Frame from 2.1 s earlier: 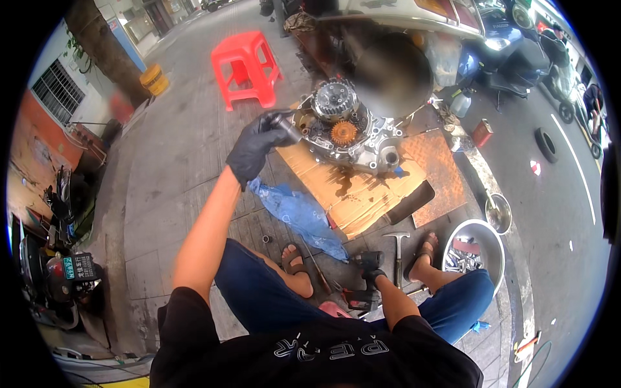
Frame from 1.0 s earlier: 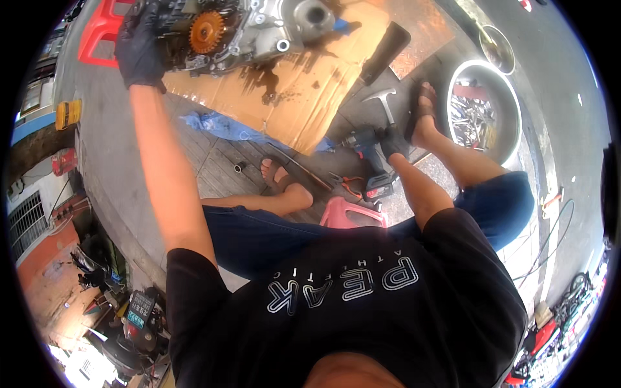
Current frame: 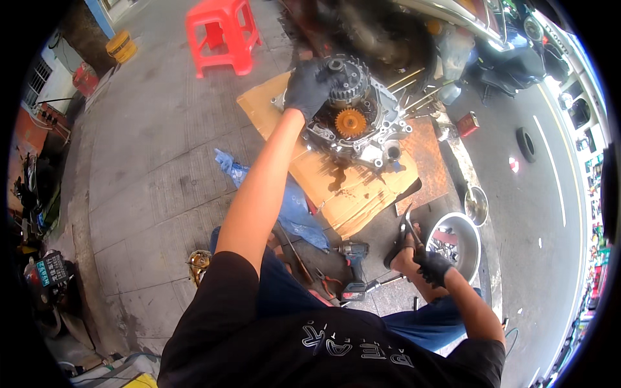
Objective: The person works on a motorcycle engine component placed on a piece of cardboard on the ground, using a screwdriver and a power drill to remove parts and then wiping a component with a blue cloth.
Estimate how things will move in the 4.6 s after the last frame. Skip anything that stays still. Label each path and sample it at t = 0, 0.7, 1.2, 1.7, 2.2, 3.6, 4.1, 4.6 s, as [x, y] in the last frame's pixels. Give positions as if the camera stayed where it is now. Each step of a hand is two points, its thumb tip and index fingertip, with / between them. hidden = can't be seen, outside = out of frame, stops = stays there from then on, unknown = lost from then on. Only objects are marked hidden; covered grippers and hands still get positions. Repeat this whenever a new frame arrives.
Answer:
steel socket: [336, 67] [340, 62] [349, 65] [341, 68] hidden [344, 66] [344, 66] hidden
claw hammer: [413, 231] [364, 59] [371, 66] [459, 139] [397, 247] hidden [359, 258] [359, 258]
cordless impact wrench: [355, 267] [355, 267] [355, 267] [355, 267] [355, 267] [374, 277] [442, 239] [411, 54]
left hand: [343, 76]/[335, 65] [351, 76]/[345, 64] [350, 73]/[345, 60] [348, 77]/[342, 64] [312, 51]/[311, 42] [295, 213]/[294, 211] [298, 239]/[296, 233] [292, 226]/[292, 227]
right hand: [413, 257]/[416, 263] [398, 110]/[409, 103] [402, 116]/[418, 119] [444, 182]/[436, 186] [385, 246]/[384, 250] [365, 266]/[366, 267] [441, 222]/[440, 213] [375, 57]/[390, 59]

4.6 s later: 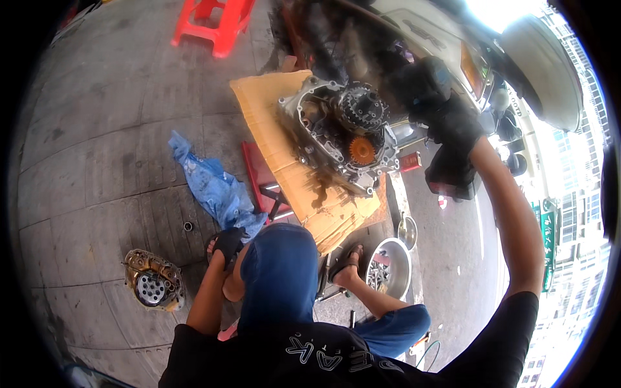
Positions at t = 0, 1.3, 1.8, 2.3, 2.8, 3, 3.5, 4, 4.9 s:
cordless impact wrench: [441, 118] [438, 141] [463, 148] [429, 125] [428, 113] [430, 111] [419, 126] [450, 111] [436, 111]
long wooden-handled screwdriver: [285, 278] [285, 278] [285, 278] [285, 278] [285, 278] [285, 278] [285, 278] [229, 234] hidden
left hand: [242, 234]/[240, 235] [248, 138]/[251, 138] [234, 243]/[231, 243] [234, 238]/[231, 239] [227, 230]/[225, 232] [224, 228]/[223, 230] [211, 194]/[210, 197] [223, 222]/[218, 229] [205, 230]/[197, 229]
right hand: [414, 108]/[416, 111] [391, 141]/[384, 133] [326, 254]/[324, 248] [375, 186]/[368, 177] [401, 109]/[395, 111] [400, 108]/[394, 110] [382, 152]/[380, 146] [344, 252]/[339, 252] [402, 113]/[398, 111]

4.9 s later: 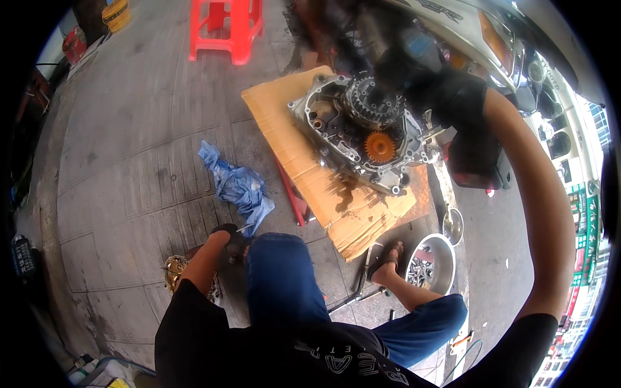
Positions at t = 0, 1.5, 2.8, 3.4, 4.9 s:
cordless impact wrench: [448, 95] [443, 84] [449, 77] [452, 84] [447, 89]
long wooden-handled screwdriver: hidden [258, 77] [275, 76] [273, 84] hidden
left hand: [241, 235]/[234, 234] [320, 80]/[302, 81] [340, 83]/[355, 70] [345, 96]/[352, 82] [351, 116]/[341, 100]
right hand: [413, 101]/[409, 100] [421, 93]/[418, 91] [424, 86]/[420, 76] [429, 87]/[426, 82] [410, 94]/[405, 90]

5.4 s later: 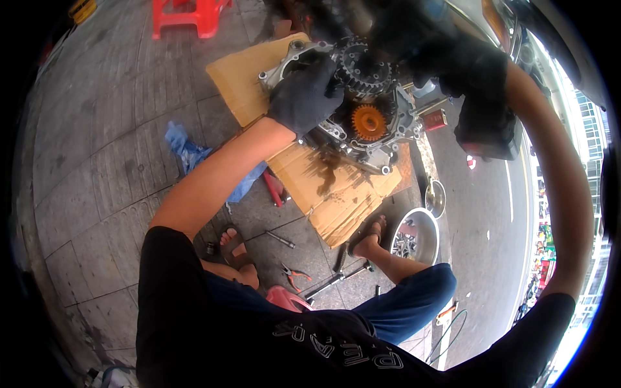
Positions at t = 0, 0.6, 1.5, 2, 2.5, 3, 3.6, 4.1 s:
long wooden-handled screwdriver: hidden hidden [307, 95] [210, 164] [250, 91] [273, 107] [252, 99] [257, 105]
left hand: [340, 91]/[331, 67] [334, 87]/[328, 67] [298, 107]/[297, 95] [204, 133]/[220, 143] [237, 126]/[243, 120] [255, 130]/[253, 122] [226, 126]/[238, 100] [236, 125]/[247, 103]
right hand: [407, 63]/[399, 53] [414, 63]/[404, 52] [419, 70]/[412, 62] [424, 72]/[414, 62] [424, 73]/[414, 67] [422, 71]/[414, 63] [410, 66]/[402, 56] [427, 65]/[418, 60]

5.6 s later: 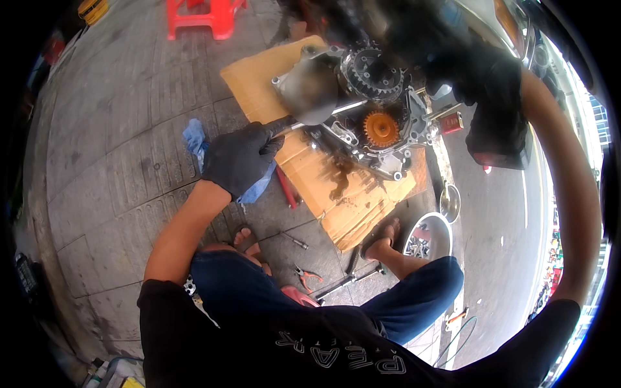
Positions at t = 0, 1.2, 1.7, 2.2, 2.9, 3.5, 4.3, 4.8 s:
cordless impact wrench: [471, 70] [467, 77] [465, 70] [471, 70] [470, 63] [469, 59] [468, 56] [465, 54]
long wooden-handled screwdriver: [303, 122] [341, 179] [351, 179] [373, 184] [406, 165] [409, 161] [402, 158] [403, 157]
left hand: [275, 142]/[265, 140] [336, 170]/[349, 188] [346, 173]/[364, 185] [369, 162]/[391, 169] [397, 148]/[433, 167] [401, 147]/[432, 172] [400, 150]/[422, 176] [399, 150]/[419, 172]
right hand: [437, 73]/[425, 67] [429, 75]/[405, 60] [434, 73]/[411, 59] [431, 73]/[414, 62] [434, 70]/[411, 55] [434, 74]/[409, 54] [432, 66]/[414, 55] [436, 69]/[418, 60]

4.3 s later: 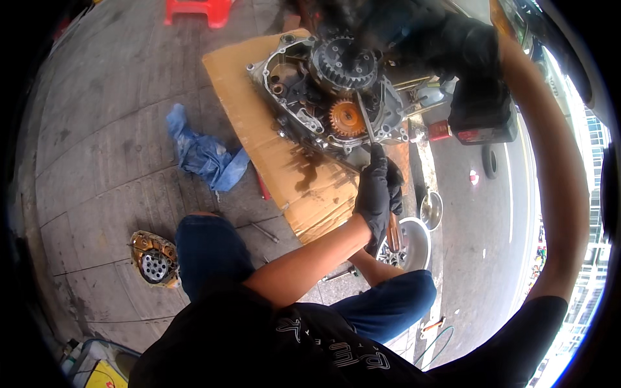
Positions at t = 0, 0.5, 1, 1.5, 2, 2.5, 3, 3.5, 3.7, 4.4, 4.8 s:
steel socket: hidden hidden hidden hidden hidden hidden hidden hidden hidden [354, 19] [186, 153]
cordless impact wrench: [451, 48] [448, 46] [449, 48] [445, 45] [438, 51] [438, 68] [424, 111] [418, 118] [423, 121] [324, 272] [290, 257]
long wooden-handled screwdriver: [376, 152] [376, 152] [373, 151] [375, 151] [371, 170] [282, 218] [262, 233] [258, 267] [258, 267] [258, 267] hidden
left hand: [374, 144]/[396, 174] [374, 145]/[393, 169] [372, 143]/[392, 166] [373, 144]/[394, 165] [370, 159]/[386, 186] [293, 211]/[301, 214] [263, 210]/[259, 211] [333, 68]/[329, 46] [347, 62]/[348, 35] [341, 37]/[337, 22] [197, 154]/[188, 156]
right hand: [411, 57]/[393, 46] [415, 60]/[397, 51] [414, 59]/[398, 52] [419, 60]/[404, 56] [404, 56]/[397, 48] [399, 58]/[396, 56] [406, 104]/[394, 88] [397, 105]/[390, 88] [403, 118]/[396, 91] [314, 283]/[310, 256] [285, 255]/[288, 237]

